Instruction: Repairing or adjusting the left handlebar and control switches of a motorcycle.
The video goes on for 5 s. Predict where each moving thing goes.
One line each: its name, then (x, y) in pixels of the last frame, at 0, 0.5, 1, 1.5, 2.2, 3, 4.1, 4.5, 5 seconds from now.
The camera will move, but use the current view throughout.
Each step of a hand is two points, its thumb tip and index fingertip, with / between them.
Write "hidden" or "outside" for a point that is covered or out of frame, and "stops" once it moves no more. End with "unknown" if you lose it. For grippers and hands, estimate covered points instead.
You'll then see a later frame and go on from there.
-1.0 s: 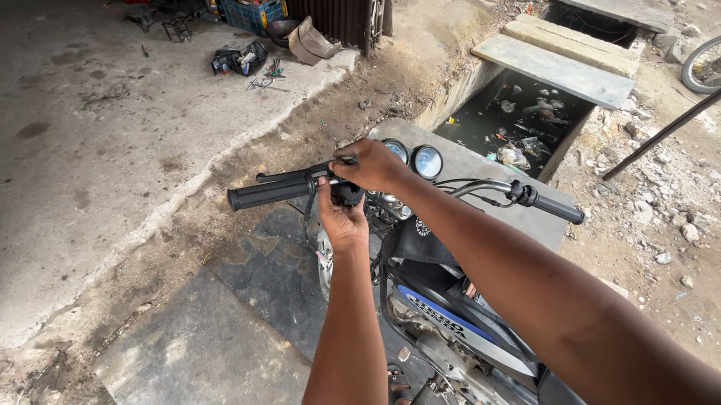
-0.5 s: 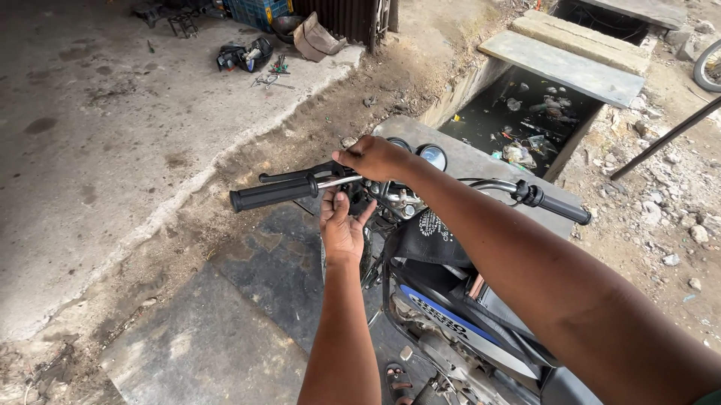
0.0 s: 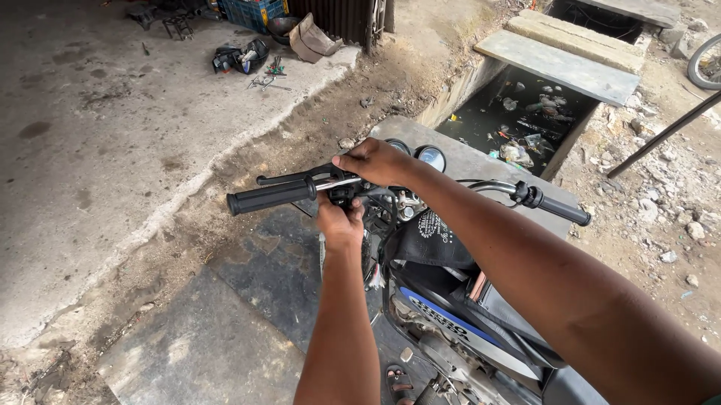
black handlebar switch housing: (342, 195) (346, 185) (348, 176) (348, 176) (343, 174) (348, 174) (347, 173) (352, 175) (350, 169)
left hand: (323, 187)/(332, 176) (320, 186)/(331, 173) (321, 181)/(335, 164) (324, 182)/(336, 167) (322, 182)/(332, 177) (335, 152)/(347, 169) (338, 151)/(352, 174) (345, 149)/(357, 173) (340, 148)/(352, 167)
right hand: (334, 162)/(345, 173) (348, 172)/(341, 155) (348, 203)/(343, 148) (349, 198)/(343, 150) (341, 197)/(336, 147) (356, 199)/(347, 153) (352, 197)/(348, 149) (354, 195)/(351, 146) (355, 192)/(350, 146)

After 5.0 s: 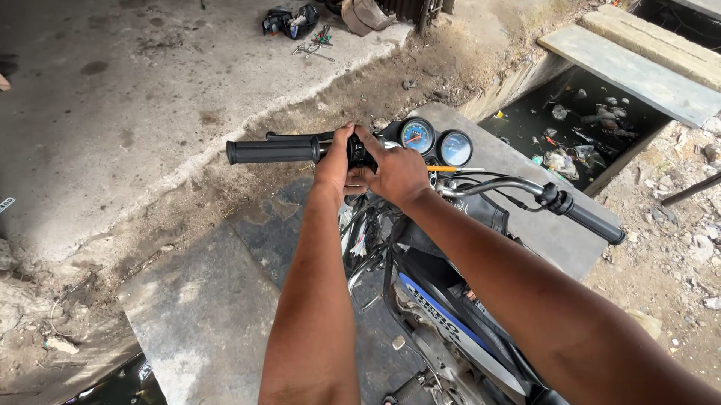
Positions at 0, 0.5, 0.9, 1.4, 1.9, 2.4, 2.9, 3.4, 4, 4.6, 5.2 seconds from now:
left hand: (349, 125)/(362, 149) (350, 126)/(362, 150) (353, 124)/(363, 149) (355, 126)/(363, 147) (353, 130)/(364, 152) (343, 151)/(355, 153) (345, 128)/(346, 148) (346, 125)/(336, 148) (345, 126)/(342, 145) (347, 127)/(307, 149) (345, 125)/(299, 153)

